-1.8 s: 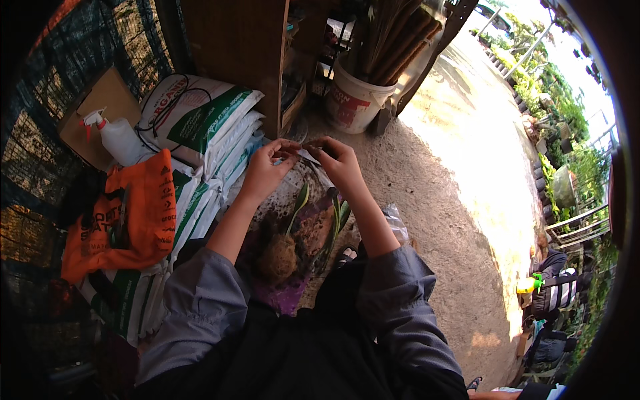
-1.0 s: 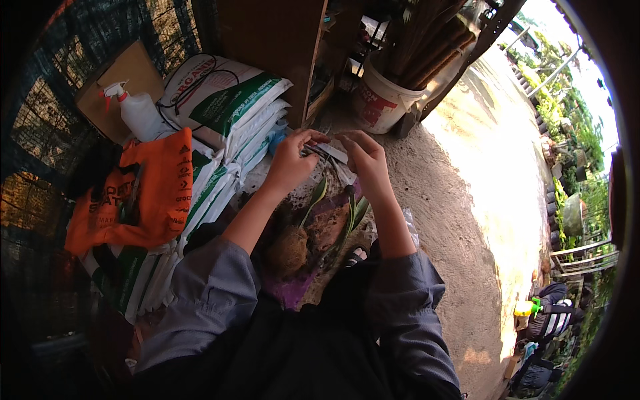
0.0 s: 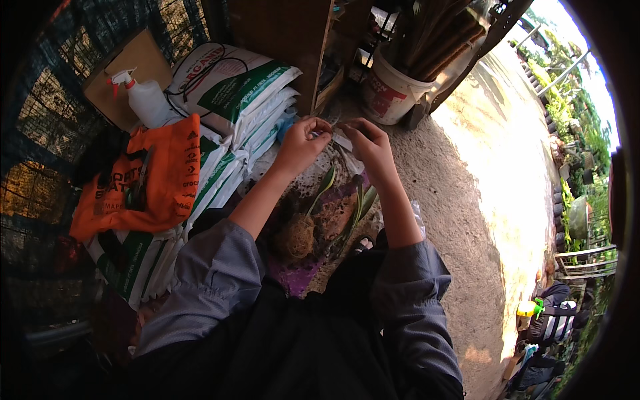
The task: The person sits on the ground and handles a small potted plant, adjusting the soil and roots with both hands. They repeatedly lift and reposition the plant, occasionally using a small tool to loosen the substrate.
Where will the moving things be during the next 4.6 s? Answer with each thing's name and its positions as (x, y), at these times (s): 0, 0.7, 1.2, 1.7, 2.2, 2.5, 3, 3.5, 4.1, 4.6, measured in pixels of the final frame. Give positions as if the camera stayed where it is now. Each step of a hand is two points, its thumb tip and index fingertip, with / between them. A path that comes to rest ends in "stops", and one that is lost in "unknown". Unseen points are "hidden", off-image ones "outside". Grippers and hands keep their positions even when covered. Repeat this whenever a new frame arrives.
left hand: (328, 135)/(330, 131) (330, 136)/(333, 132) (318, 126)/(322, 125) (320, 128)/(324, 127) (333, 135)/(334, 133) (330, 133)/(332, 130) (326, 127)/(330, 124) (325, 127)/(328, 124) (332, 131)/(333, 124) (330, 133)/(328, 122)
right hand: (348, 131)/(341, 128) (345, 131)/(339, 127) (361, 128)/(375, 112) (359, 132)/(363, 125) (346, 139)/(347, 127) (344, 139)/(346, 124) (338, 141)/(337, 130) (341, 138)/(339, 129) (344, 134)/(341, 125) (343, 133)/(344, 125)

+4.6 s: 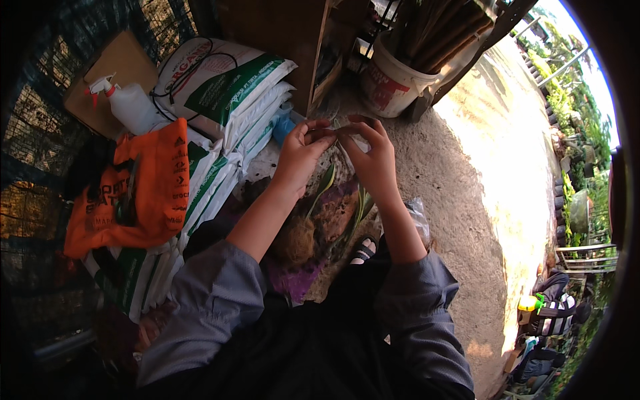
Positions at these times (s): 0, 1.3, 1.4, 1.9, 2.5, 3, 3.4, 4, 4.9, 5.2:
thin green string: (335, 128) (333, 125) (333, 124) (338, 127) (376, 226) (400, 308) (392, 303) (394, 301) (334, 147) (325, 146)
left hand: (331, 136)/(327, 124) (329, 137)/(322, 121) (328, 138)/(322, 121) (333, 140)/(326, 124) (221, 90)/(222, 84) (164, 101)/(174, 98) (149, 114)/(157, 112) (197, 96)/(200, 96) (327, 152)/(334, 135) (323, 148)/(328, 131)
right hand: (345, 138)/(346, 128) (346, 141)/(344, 131) (345, 142)/(343, 131) (350, 138)/(347, 130) (412, 122)/(404, 114) (494, 186)/(482, 174) (502, 306)/(502, 291) (467, 330)/(471, 325) (340, 163)/(341, 143) (328, 156)/(329, 149)

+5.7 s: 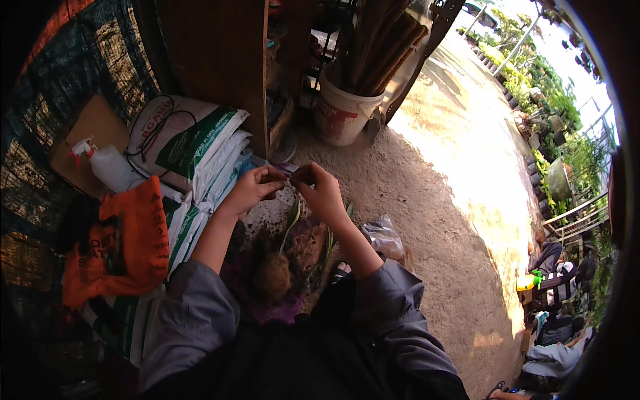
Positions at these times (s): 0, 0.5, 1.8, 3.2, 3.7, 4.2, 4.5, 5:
thin green string: (289, 178) (304, 180) (286, 180) (273, 180) (273, 183) (276, 181) (275, 186) (303, 171)
left hand: (282, 184)/(283, 178) (262, 185)/(263, 183) (258, 190)/(262, 173) (271, 188)/(274, 166) (265, 188)/(271, 169) (263, 188)/(268, 175) (264, 187)/(265, 182) (260, 183)/(262, 177)
right hand: (297, 183)/(297, 175) (350, 163)/(350, 157) (311, 217)/(311, 191) (280, 195)/(280, 188) (282, 195)/(283, 187) (284, 189)/(282, 186) (283, 193)/(286, 188) (311, 176)/(312, 169)

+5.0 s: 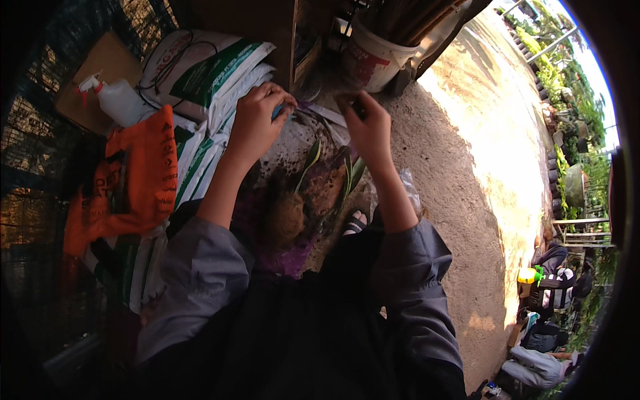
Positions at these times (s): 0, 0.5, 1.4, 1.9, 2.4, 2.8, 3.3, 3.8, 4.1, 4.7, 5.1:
snake plant with coir-wrapped root ball: (286, 215) (286, 215) (286, 215) (297, 208) (313, 214) (379, 221) (356, 156) (315, 162) (290, 151) (264, 151) (254, 157)
thin green string: (335, 100) (368, 99) (382, 137) (391, 145) (397, 149) (382, 156) (393, 92) (335, 96) (332, 92) (328, 97) (326, 103)
left hand: (286, 108)/(289, 102) (297, 152)/(295, 138) (302, 226)/(278, 195) (296, 225)/(271, 202) (301, 207)/(281, 199) (301, 198)/(302, 176) (272, 127)/(294, 121) (266, 144)/(291, 137) (263, 146)/(281, 137) (256, 149)/(275, 133) (256, 151)/(271, 135)
right hand: (343, 106)/(345, 100) (372, 102)/(376, 96) (389, 142)/(388, 136) (397, 151)/(396, 148) (404, 156)/(405, 150) (389, 161)/(389, 155) (394, 104)/(396, 87) (342, 104)/(341, 92) (338, 101)/(337, 93) (335, 102)/(333, 97) (335, 107)/(333, 105)

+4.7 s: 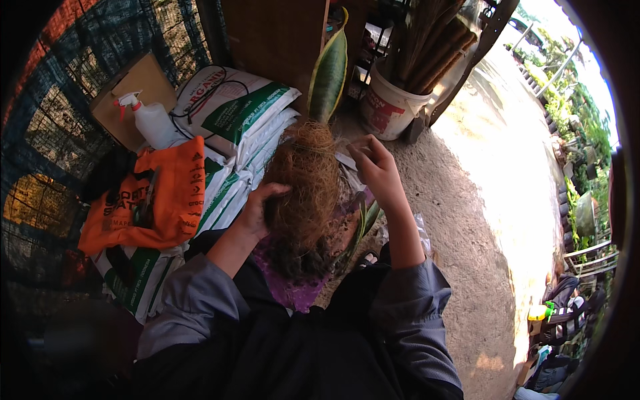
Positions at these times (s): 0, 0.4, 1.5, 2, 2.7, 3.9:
snake plant with coir-wrapped root ball: (304, 180) (302, 182) (288, 179) (297, 182) (322, 193) (343, 214)
thin green string: (346, 145) (345, 150) (356, 159) (347, 168) (357, 167) (330, 153)
left hand: (282, 186)/(298, 174) (281, 188)/(295, 175) (271, 184)/(269, 161) (272, 204)/(284, 168) (297, 209)/(303, 171) (341, 232)/(316, 177)
right hand: (352, 149)/(351, 145) (352, 153)/(351, 152) (362, 160)/(358, 158) (355, 170)/(350, 165) (368, 166)/(363, 160) (356, 147)/(349, 134)

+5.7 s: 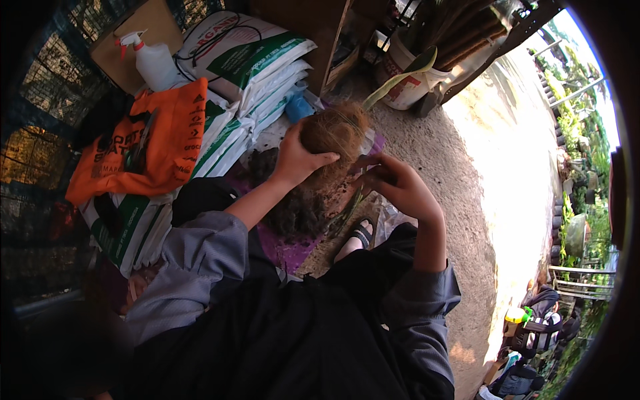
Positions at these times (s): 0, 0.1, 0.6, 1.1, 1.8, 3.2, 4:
snake plant with coir-wrapped root ball: (333, 138) (333, 135) (336, 135) (346, 148) (348, 208) (329, 199) (333, 194)
thin green string: (355, 176) (361, 176) (388, 184) (382, 182) (366, 197) (321, 168) (325, 163)
left hand: (334, 155)/(318, 119) (336, 151)/(322, 120) (328, 140)/(324, 120) (309, 147)/(331, 144) (320, 219)/(350, 173) (316, 215)/(324, 172) (317, 211)/(326, 163)
right hand: (371, 181)/(361, 164) (373, 184)/(364, 173) (397, 188)/(392, 184) (392, 187)/(387, 184) (364, 155)/(359, 149) (332, 169)/(321, 159) (333, 151)/(325, 149)

